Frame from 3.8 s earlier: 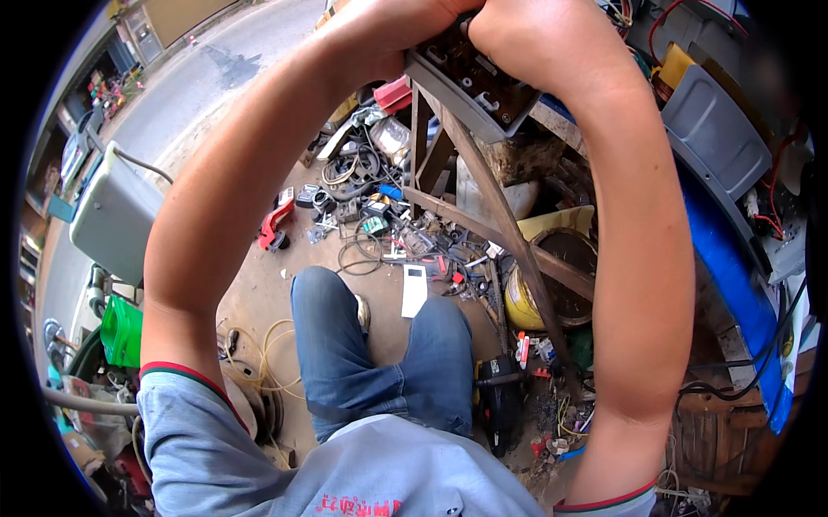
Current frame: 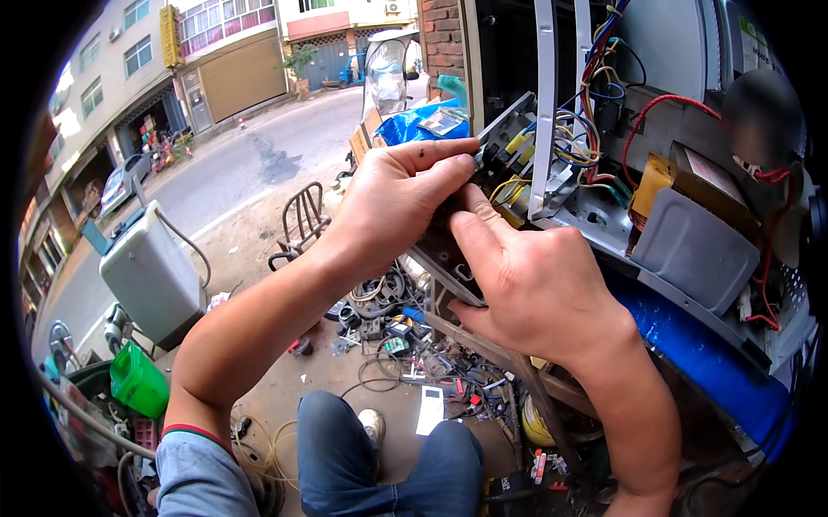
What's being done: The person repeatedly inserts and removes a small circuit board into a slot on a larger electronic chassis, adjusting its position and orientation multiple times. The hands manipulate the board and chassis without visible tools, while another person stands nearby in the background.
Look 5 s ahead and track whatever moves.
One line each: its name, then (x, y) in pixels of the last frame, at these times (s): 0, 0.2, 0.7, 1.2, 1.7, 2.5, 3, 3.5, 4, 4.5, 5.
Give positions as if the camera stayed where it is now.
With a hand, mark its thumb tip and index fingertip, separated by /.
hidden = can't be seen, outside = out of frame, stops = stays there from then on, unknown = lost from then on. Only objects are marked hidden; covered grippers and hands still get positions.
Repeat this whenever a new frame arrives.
grey control panel with brown circuit board: (468, 220) (468, 219) (469, 206) (459, 208) (447, 210) (443, 222) (468, 213) stops
green patterned flat ribbon cable: (476, 163) (477, 163) (462, 160) (462, 160) (461, 166) (480, 152) (461, 164) (461, 164) (465, 137) (451, 125) (419, 131)
left hand: (469, 160)/(478, 149) (468, 163)/(478, 153) (438, 139)/(459, 141) (411, 147)/(435, 145) (475, 140)/(484, 131) (473, 146)/(487, 142) (458, 125)/(472, 121) (393, 144)/(399, 146) (459, 149)/(443, 126) (458, 149)/(436, 129) (374, 136)/(366, 125)
right hand: (482, 261)/(474, 229) (483, 264)/(475, 231) (467, 367)/(501, 316) (467, 359)/(510, 304) (457, 274)/(480, 216) (463, 266)/(479, 196) (466, 415)/(501, 381) (444, 447)/(458, 432) (418, 453)/(428, 439) stops

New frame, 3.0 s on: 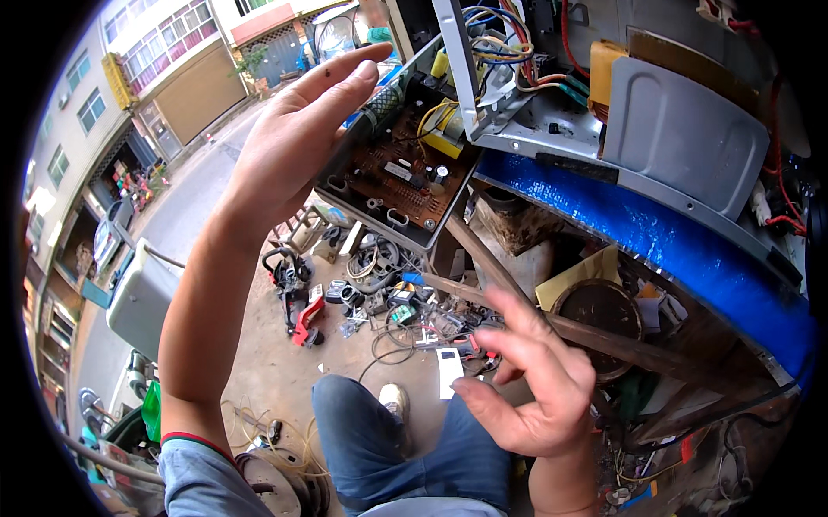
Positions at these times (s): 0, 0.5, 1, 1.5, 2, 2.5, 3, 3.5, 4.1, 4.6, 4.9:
grey control panel with brown circuit board: (408, 153) (408, 153) (408, 153) (408, 153) (408, 153) (408, 153) (408, 153) (408, 153) (408, 153) (413, 121) (424, 114)
green patterned flat ribbon cable: (383, 106) (383, 106) (390, 79) (378, 73) (350, 90) (350, 90) (350, 90) (350, 90) (350, 90) (434, 107) (423, 108)
left hand: (368, 66)/(394, 61) (304, 105)/(323, 108) (384, 92)/(362, 74) (382, 92)/(356, 79) (281, 104)/(279, 97) (376, 313)/(379, 312) (454, 362)/(453, 353) (463, 351)/(458, 344) (430, 273)/(421, 240) (450, 198)/(381, 132) (456, 201)/(389, 139)
right hand: (454, 380)/(484, 336) (451, 414)/(462, 397) (426, 425)/(433, 409) (424, 427)/(433, 414) (424, 427)/(433, 414) (427, 427)/(436, 415) (421, 426)/(428, 417) (482, 339)/(485, 315) (458, 108)/(413, 79) (452, 117)/(414, 87) (451, 128)/(415, 80)

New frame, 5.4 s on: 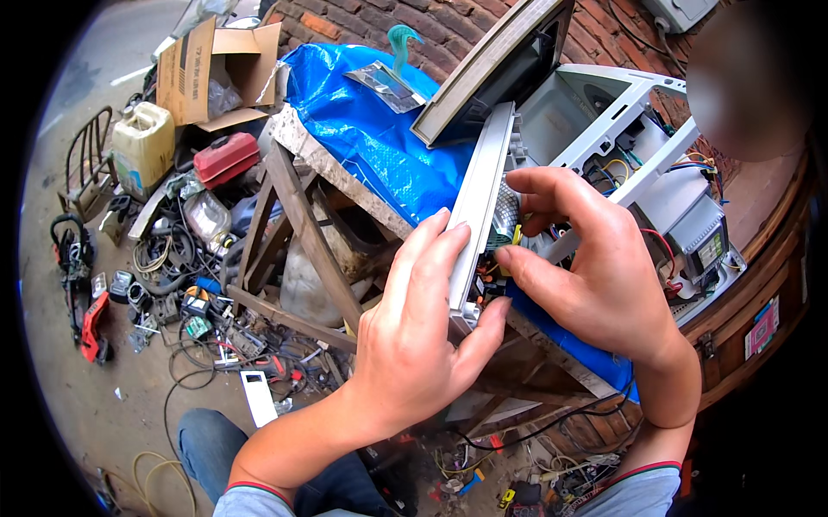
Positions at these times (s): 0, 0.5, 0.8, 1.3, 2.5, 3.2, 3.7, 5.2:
grey control panel with brown circuit board: (485, 209) (483, 209) (483, 209) (483, 210) (475, 228) (475, 228) (475, 228) (464, 221)
left hand: (491, 304)/(461, 218) (480, 304)/(454, 224) (478, 304)/(453, 223) (481, 301)/(460, 219) (445, 371)/(393, 259) (427, 366)/(398, 275) (447, 363)/(419, 253) (455, 333)/(422, 254)
right hand: (515, 255)/(512, 185) (508, 259)/(508, 196) (509, 260)/(507, 195) (508, 260)/(508, 195) (541, 283)/(547, 209) (554, 319)/(558, 307) (501, 268)/(540, 229) (485, 259)/(552, 158)

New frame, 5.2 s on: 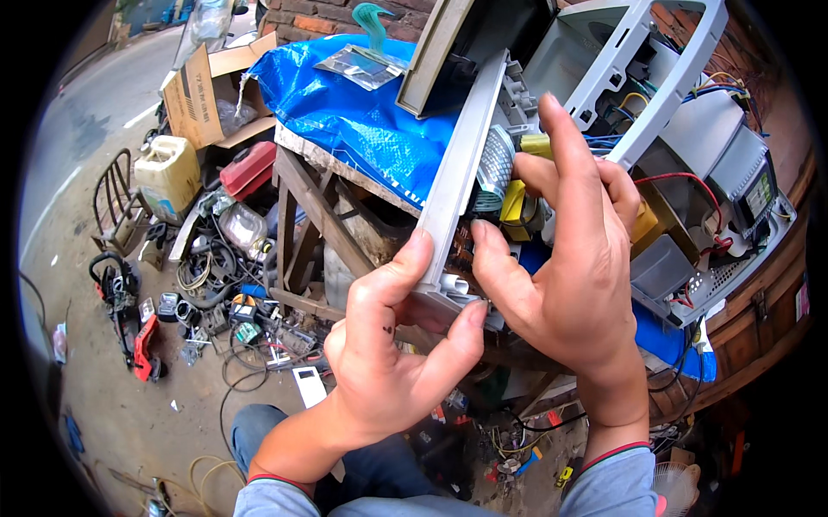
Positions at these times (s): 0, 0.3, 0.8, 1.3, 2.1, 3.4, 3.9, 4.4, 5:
grey control panel with brown circuit board: (463, 194) (463, 197) (459, 214) (463, 229) (470, 229) (463, 225) (464, 226) (470, 225) (474, 216)
green patterned flat ribbon cable: (494, 165) (492, 174) (496, 183) (494, 184) (496, 188) (499, 191) (496, 198) (502, 183) (504, 153)
left hand: (470, 320)/(413, 237) (477, 318)/(409, 238) (468, 332)/(411, 248) (463, 345)/(407, 250) (471, 344)/(402, 255) (466, 347)/(411, 256) (465, 341)/(413, 256) (466, 340)/(416, 255) (447, 331)/(384, 253)
right hand: (492, 234)/(543, 101) (496, 235)/(525, 99) (500, 233)/(514, 110) (498, 239)/(508, 126) (498, 248)/(508, 142) (506, 245)/(514, 146) (535, 216)/(512, 165) (546, 195)/(519, 162) (535, 170)/(531, 144)

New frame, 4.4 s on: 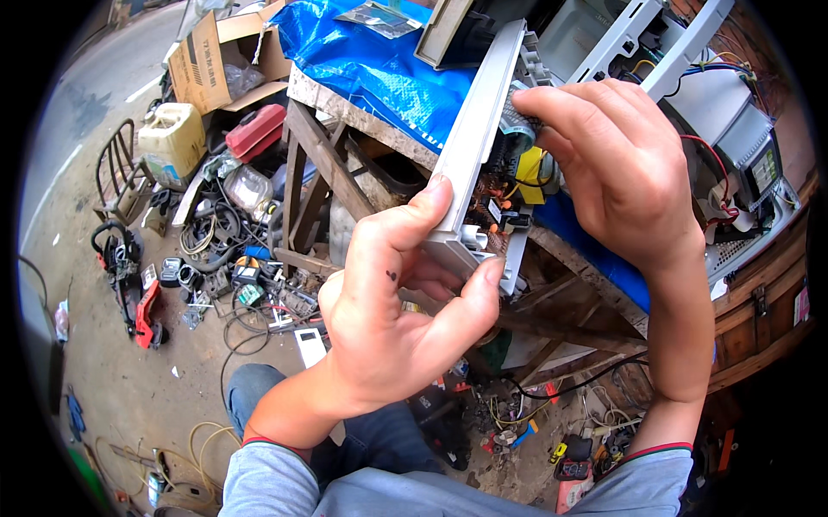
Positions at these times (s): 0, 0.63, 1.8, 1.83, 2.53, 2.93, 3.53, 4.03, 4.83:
grey control panel with brown circuit board: (481, 162) (474, 157) (482, 140) (484, 141) (486, 156) (496, 144) stops
green patterned flat ribbon cable: (515, 119) (518, 90) (510, 125) (511, 127) (528, 126) (524, 107) (494, 53) (506, 70) (504, 66)
left hand: (475, 278)/(429, 184) (455, 269)/(396, 183) (465, 256)/(418, 177) (465, 256)/(418, 178) (472, 264)/(415, 168) (478, 180)/(449, 60) (494, 65)/(477, 68) (506, 83)/(498, 79) (497, 85)/(489, 70)
right hand: (557, 137)/(532, 100) (546, 111)/(544, 83) (544, 125)/(551, 119) (547, 126)/(551, 120) (565, 156)/(583, 145) (556, 129)/(588, 107) (568, 123)/(597, 112) (560, 147)/(586, 129) (550, 153)/(577, 136)

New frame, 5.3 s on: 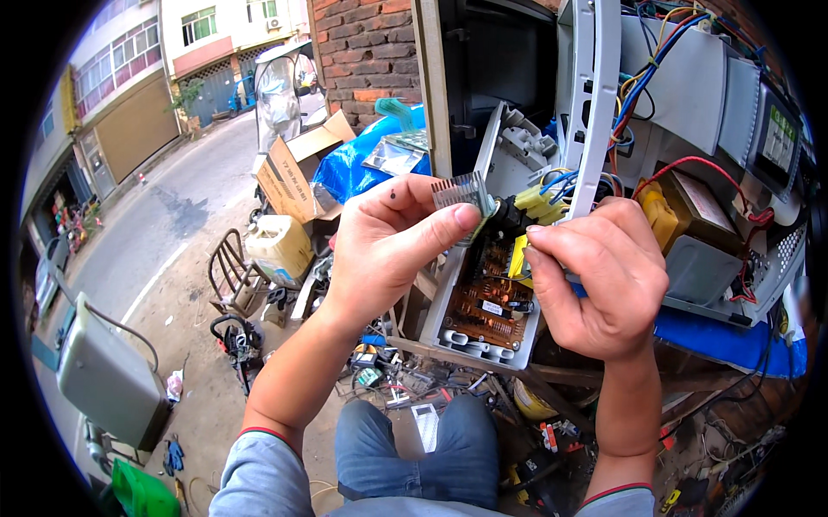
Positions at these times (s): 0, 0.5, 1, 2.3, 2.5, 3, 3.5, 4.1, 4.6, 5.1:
green patterned flat ribbon cable: (464, 198) (457, 202) (461, 225) (506, 202) (498, 224) (482, 235) (478, 238) (476, 248) stops
left hand: (468, 214)/(466, 199) (458, 222)/(455, 202) (465, 278)/(446, 209) (460, 232)/(497, 217) (448, 249)/(484, 241) (428, 230)/(465, 239) (424, 241)/(458, 243) (427, 246)/(462, 250) (433, 253)/(469, 253) (429, 258)/(467, 257)
right hand: (535, 249)/(541, 234) (541, 243)/(540, 233) (541, 248)/(538, 235) (573, 209)/(580, 192) (562, 230)/(571, 218) (553, 237)/(564, 225) (554, 238)/(566, 224) (549, 237)/(563, 227) (547, 231)/(573, 220) unknown

